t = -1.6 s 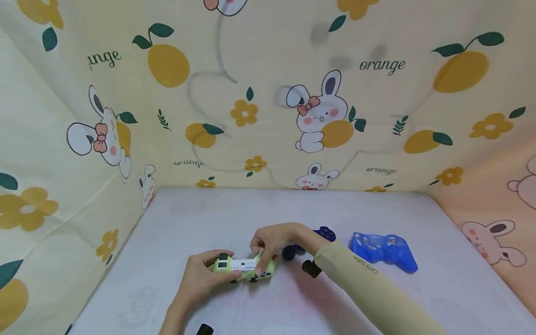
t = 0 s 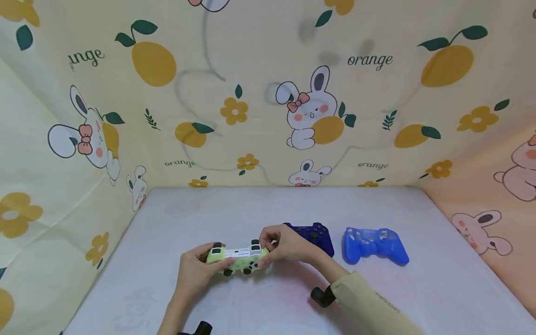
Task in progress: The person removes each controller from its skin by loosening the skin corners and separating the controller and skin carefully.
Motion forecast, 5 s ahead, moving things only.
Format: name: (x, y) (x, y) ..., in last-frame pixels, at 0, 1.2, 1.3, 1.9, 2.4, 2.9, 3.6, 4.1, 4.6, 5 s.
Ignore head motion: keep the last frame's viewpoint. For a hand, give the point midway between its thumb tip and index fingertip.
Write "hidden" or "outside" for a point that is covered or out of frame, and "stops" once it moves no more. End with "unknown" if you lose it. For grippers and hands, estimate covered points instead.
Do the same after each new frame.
right hand: (268, 257) (258, 247) stops

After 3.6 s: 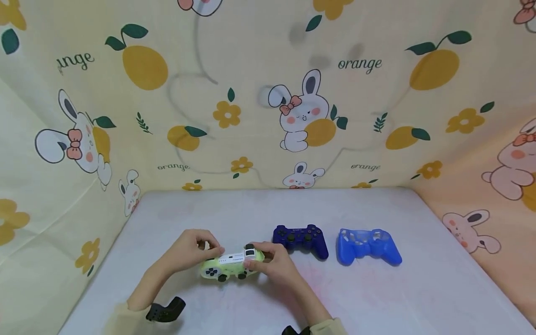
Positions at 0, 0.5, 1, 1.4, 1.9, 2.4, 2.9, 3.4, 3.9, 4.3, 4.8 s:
left hand: (228, 251) (230, 252) (224, 248) (227, 250) (226, 251) (226, 247) (221, 245) (213, 250) (219, 252) stops

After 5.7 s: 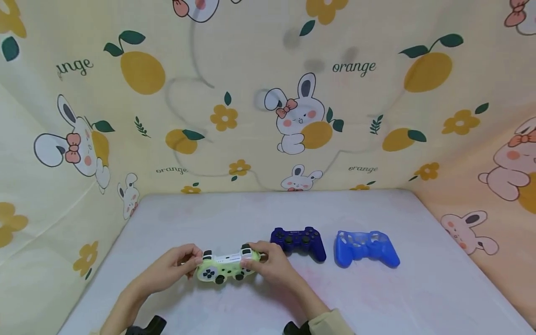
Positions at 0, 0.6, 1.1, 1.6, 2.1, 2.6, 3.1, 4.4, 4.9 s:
left hand: (208, 262) (212, 258) (210, 259) (205, 264) (207, 260) (217, 250) (213, 246) (207, 260) (205, 261)
right hand: (248, 254) (248, 253) (249, 253) (247, 251) (247, 250) (248, 248) (246, 240) (247, 260) (247, 263)

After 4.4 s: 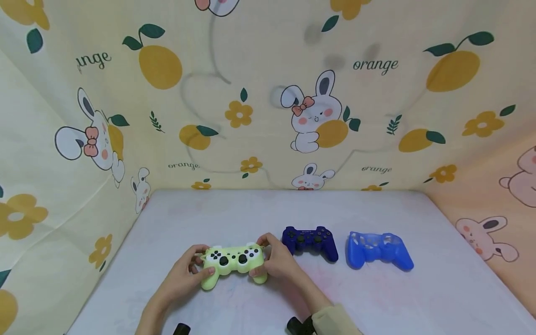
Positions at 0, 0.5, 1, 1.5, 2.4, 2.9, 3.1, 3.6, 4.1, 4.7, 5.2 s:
left hand: (218, 257) (217, 258) (217, 259) (217, 259) (217, 262) (217, 261) (215, 264) (216, 266) (217, 273) (222, 262) (226, 257)
right hand: (259, 259) (259, 261) (261, 263) (261, 265) (262, 265) (262, 264) (262, 264) (262, 265) (261, 264) (257, 255) (247, 254)

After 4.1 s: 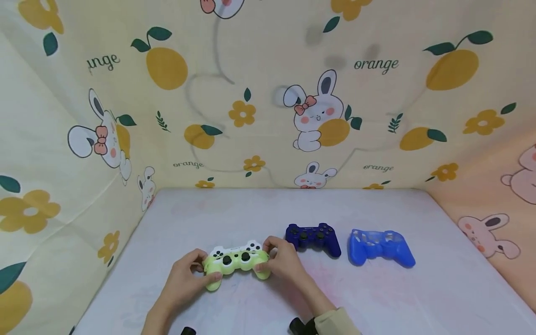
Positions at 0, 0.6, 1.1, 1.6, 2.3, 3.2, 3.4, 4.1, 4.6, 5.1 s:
left hand: (222, 269) (226, 258) (230, 253) stops
right hand: (265, 261) (260, 252) (250, 250) (251, 249) (251, 252) (251, 254) (251, 255) (253, 261) (253, 254) (255, 251)

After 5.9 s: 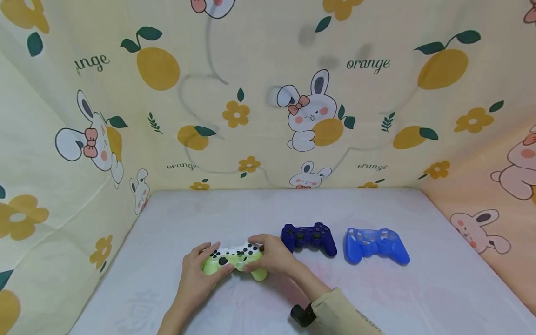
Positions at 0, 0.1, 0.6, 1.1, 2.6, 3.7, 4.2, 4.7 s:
left hand: (231, 255) (233, 257) (230, 257) (228, 255) (218, 266) (212, 276) stops
right hand: (251, 254) (250, 253) (249, 253) (249, 253) (257, 262) (263, 267) stops

